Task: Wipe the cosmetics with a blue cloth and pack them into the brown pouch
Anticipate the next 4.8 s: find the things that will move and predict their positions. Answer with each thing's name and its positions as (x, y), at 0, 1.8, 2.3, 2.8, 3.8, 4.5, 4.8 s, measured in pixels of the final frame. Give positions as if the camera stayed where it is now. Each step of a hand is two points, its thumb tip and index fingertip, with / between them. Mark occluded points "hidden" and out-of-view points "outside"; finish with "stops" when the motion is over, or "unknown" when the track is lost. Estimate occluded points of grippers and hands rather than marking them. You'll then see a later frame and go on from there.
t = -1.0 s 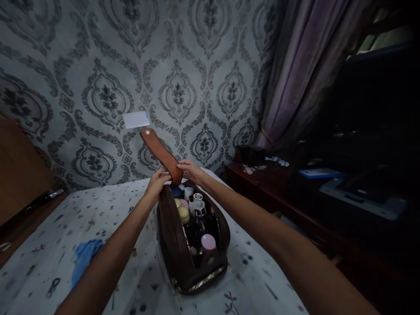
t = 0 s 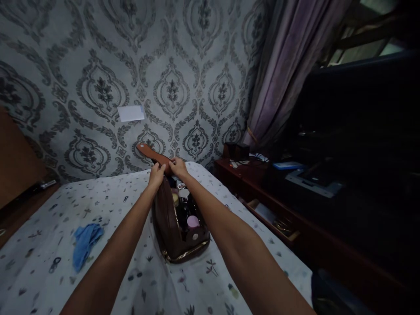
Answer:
left hand: (167, 164)/(166, 165) (171, 172)/(176, 168) (175, 183)/(176, 174) (169, 193)/(176, 178) (178, 189)/(177, 179) (178, 188)/(178, 179) (174, 188)/(173, 179)
right hand: (168, 159)/(168, 158) (175, 173)/(174, 172) (186, 188)/(180, 179) (195, 199)/(188, 185) (195, 204)/(189, 185) (190, 211)/(191, 189) (190, 210)/(192, 190)

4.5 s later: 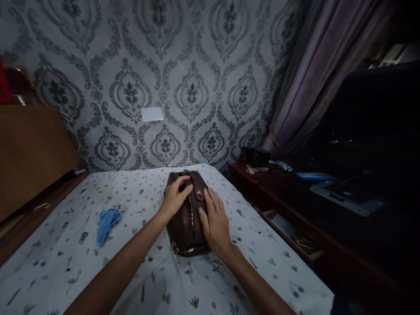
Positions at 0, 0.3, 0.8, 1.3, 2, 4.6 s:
left hand: (191, 186)/(191, 178) (188, 186)/(187, 177) (182, 184)/(183, 191) (194, 170)/(197, 170) (204, 180)/(201, 181) (174, 170)/(174, 171)
right hand: (201, 208)/(204, 188) (202, 208)/(205, 189) (201, 207)/(202, 191) (200, 207)/(201, 191) (194, 202)/(198, 186) (187, 203)/(195, 181)

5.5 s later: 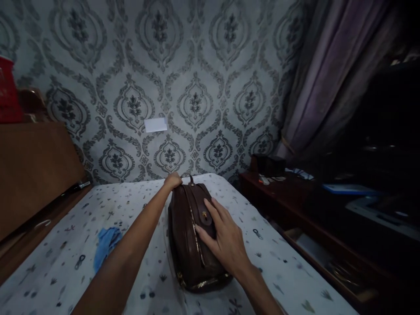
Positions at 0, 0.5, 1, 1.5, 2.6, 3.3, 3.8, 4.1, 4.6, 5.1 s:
left hand: (185, 182)/(181, 180) (184, 179)/(180, 176) (186, 178)/(183, 178) (200, 179)/(197, 177) (197, 174)/(197, 177) (186, 180)/(183, 180) (183, 177)/(181, 179) (181, 181)/(182, 180) (182, 185)/(183, 183) (182, 185)/(184, 185)
right hand: (200, 223)/(205, 200) (200, 224)/(204, 200) (199, 225)/(204, 201) (193, 221)/(201, 201) (192, 212)/(200, 200) (191, 214)/(196, 192) (192, 213)/(191, 198) stops

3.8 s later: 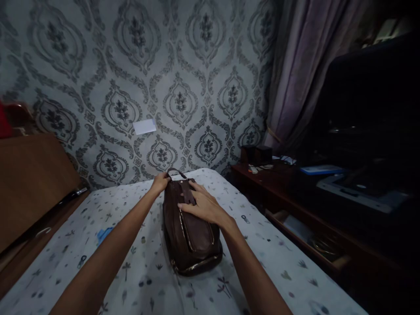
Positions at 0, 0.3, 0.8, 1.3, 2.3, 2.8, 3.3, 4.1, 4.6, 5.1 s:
left hand: (173, 175)/(172, 176) (171, 178)/(173, 177) (172, 181)/(173, 180) (172, 182)/(174, 182) (173, 196)/(170, 186) (172, 191)/(172, 183) (166, 191)/(169, 183) unknown
right hand: (178, 205)/(179, 192) (177, 205)/(179, 189) (178, 205)/(179, 189) (177, 205)/(179, 190) (179, 201)/(190, 188) (179, 204)/(185, 186) (178, 207)/(182, 196) stops

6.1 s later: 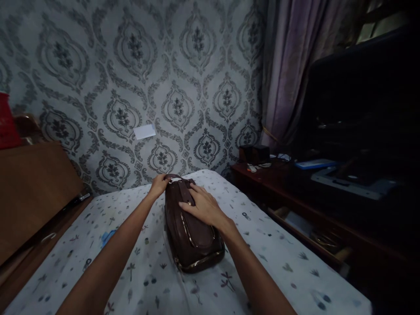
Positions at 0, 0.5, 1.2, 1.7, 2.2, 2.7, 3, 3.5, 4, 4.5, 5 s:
left hand: (172, 178)/(172, 179) (173, 179)/(174, 179) (180, 176)/(182, 175) (188, 181)/(191, 179) (188, 181)/(190, 180) (188, 172)/(187, 179) (190, 173)/(188, 180) (190, 174)/(189, 179) (190, 172)/(189, 180) (190, 174)/(189, 182) (196, 190)/(194, 184)
right hand: (180, 203)/(185, 192) (180, 203)/(185, 191) (187, 201)/(192, 193) (201, 196)/(196, 190) (198, 196)/(196, 196) (196, 198)/(194, 190) (203, 194)/(199, 187) (199, 196)/(196, 187) (198, 196)/(194, 190) (198, 196)/(200, 186) (201, 198)/(201, 185)

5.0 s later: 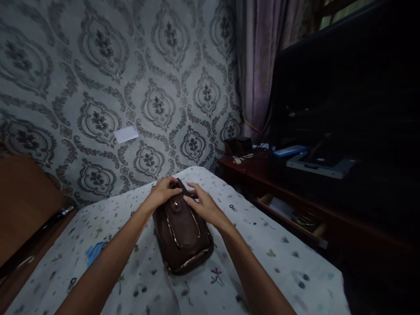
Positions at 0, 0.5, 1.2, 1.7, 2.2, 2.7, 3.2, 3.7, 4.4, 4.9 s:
left hand: (180, 190)/(179, 183) (180, 190)/(178, 183) (181, 190)/(180, 184) (181, 190)/(179, 184) (169, 182)/(173, 177) (174, 178)/(173, 180) (174, 181)/(173, 181) (157, 180)/(155, 186) stops
right hand: (184, 197)/(184, 184) (190, 210)/(184, 182) (188, 206)/(184, 186) (183, 210)/(184, 190) (183, 210)/(179, 193) (181, 207)/(178, 193) (181, 207)/(178, 193) (181, 207)/(180, 193) (178, 213)/(165, 203) (168, 216)/(164, 206)

